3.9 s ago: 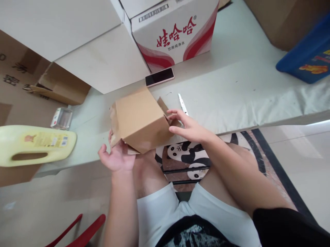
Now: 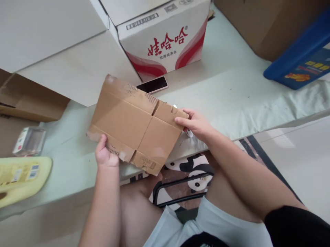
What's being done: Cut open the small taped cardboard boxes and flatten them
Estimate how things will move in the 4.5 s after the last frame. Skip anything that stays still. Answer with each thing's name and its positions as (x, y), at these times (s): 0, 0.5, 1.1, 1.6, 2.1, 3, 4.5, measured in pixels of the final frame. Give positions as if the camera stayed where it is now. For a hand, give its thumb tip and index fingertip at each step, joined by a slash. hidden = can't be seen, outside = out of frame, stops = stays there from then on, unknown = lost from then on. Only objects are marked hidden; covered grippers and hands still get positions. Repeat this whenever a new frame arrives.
small brown cardboard box: (137, 125) (170, 108) (293, 41) (221, 37) stops
small brown cardboard box: (34, 99) (34, 99) (34, 99) (34, 99) (34, 99) (42, 107) (128, 133)
right hand: (173, 118)/(176, 117) (199, 125)/(199, 121) (254, 71)/(251, 73) (182, 107)/(182, 106) (108, 124)/(105, 121) (50, 129)/(39, 116) (144, 131)/(138, 115)

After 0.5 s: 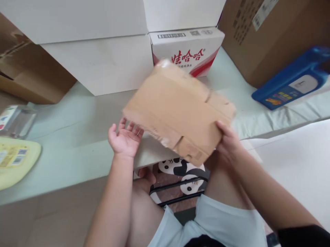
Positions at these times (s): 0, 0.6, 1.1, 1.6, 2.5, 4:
small brown cardboard box: (178, 111) (272, 77) (224, 64) stops
small brown cardboard box: (36, 77) (36, 77) (36, 77) (36, 77) (49, 87) (143, 126)
left hand: (115, 122)/(126, 119) (129, 117)/(139, 121) (122, 116)/(134, 119) (99, 128)/(102, 129) (56, 145)/(58, 145) (118, 118)/(108, 113)
right hand: (216, 122)/(212, 121) (256, 88)/(252, 91) (196, 109)/(196, 108) (125, 114)/(122, 112) (62, 110)/(52, 95) (174, 120)/(168, 107)

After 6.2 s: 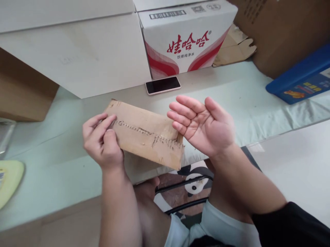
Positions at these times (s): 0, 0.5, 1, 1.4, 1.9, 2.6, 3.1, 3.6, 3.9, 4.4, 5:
small brown cardboard box: (146, 134) (146, 134) (146, 135) (146, 135) (146, 136) (122, 101) (162, 104) (158, 114) (156, 113) (159, 114) (164, 115)
left hand: (111, 131)/(112, 115) (110, 131)/(112, 116) (110, 131)/(112, 116) (110, 131)/(114, 118) (107, 131)/(112, 119) (106, 122)/(120, 121) (151, 132)/(154, 144) (140, 131)/(143, 121) (166, 139)/(161, 124) (157, 132)/(164, 127) (155, 136)/(164, 132)
right hand: (206, 92)/(172, 101) (205, 97)/(173, 89) (205, 96)/(180, 91) (201, 97)/(182, 103) (193, 102)/(196, 103) (169, 146)/(157, 113) (206, 118)/(182, 103) (182, 133)/(174, 129) (180, 143)/(166, 137) (184, 143)/(174, 140) (198, 113)/(193, 114)

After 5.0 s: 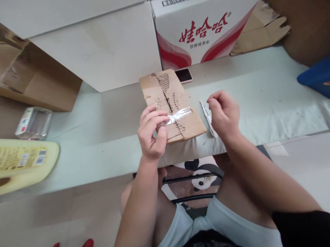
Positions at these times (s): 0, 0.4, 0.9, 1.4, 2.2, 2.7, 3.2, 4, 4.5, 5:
white utility knife: (208, 119) (207, 122) (209, 97) (249, 101) (206, 154) (201, 161) (194, 158) (213, 155) (212, 154) (202, 145)
left hand: (162, 127)/(171, 123) (162, 127)/(171, 123) (162, 127)/(172, 121) (165, 129)/(175, 123) (161, 129)/(170, 125) (161, 129)/(171, 125) (162, 129)/(171, 126) (161, 129)/(170, 125) (165, 132)/(177, 120) (157, 132)/(172, 121)
right hand: (207, 105)/(202, 107) (204, 116)/(206, 106) (211, 96)/(209, 90) (234, 89)/(222, 83) (185, 137)/(180, 139) (181, 139)/(179, 143) (178, 133)/(178, 139) (188, 137)/(185, 141) (186, 136)/(183, 141) unknown

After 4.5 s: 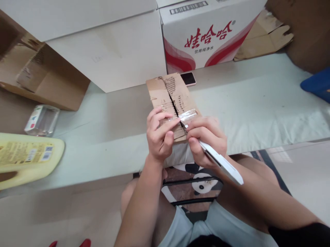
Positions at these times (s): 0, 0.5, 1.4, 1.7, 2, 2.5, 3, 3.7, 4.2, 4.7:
white utility knife: (216, 155) (200, 142) (188, 132) stops
small brown cardboard box: (174, 108) (173, 108) (157, 103) (157, 104) (162, 103) (164, 104) (167, 105) (171, 113) (176, 126) (178, 125)
left hand: (170, 132)/(181, 121) (162, 132)/(176, 122) (118, 120)/(130, 119) (119, 123)/(123, 117) (122, 120)/(128, 114) (115, 119)/(129, 110) (133, 121)/(136, 114) unknown

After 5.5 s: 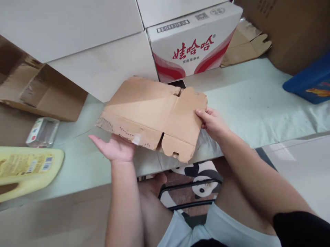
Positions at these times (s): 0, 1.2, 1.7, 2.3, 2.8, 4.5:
small brown cardboard box: (155, 118) (268, 18) (227, 53) hidden hidden hidden
small brown cardboard box: (49, 93) (49, 93) (49, 93) (50, 95) (69, 98) (125, 111)
left hand: (94, 130)/(122, 120) (139, 125)/(144, 127) (119, 130)/(127, 132) (86, 138)/(86, 153) (52, 164)/(57, 168) (116, 125)/(130, 124)
right hand: (193, 111)/(197, 115) (283, 60)/(290, 59) (216, 104)/(214, 102) (56, 123)/(38, 109) (64, 124)/(61, 116) (178, 152)/(166, 131)

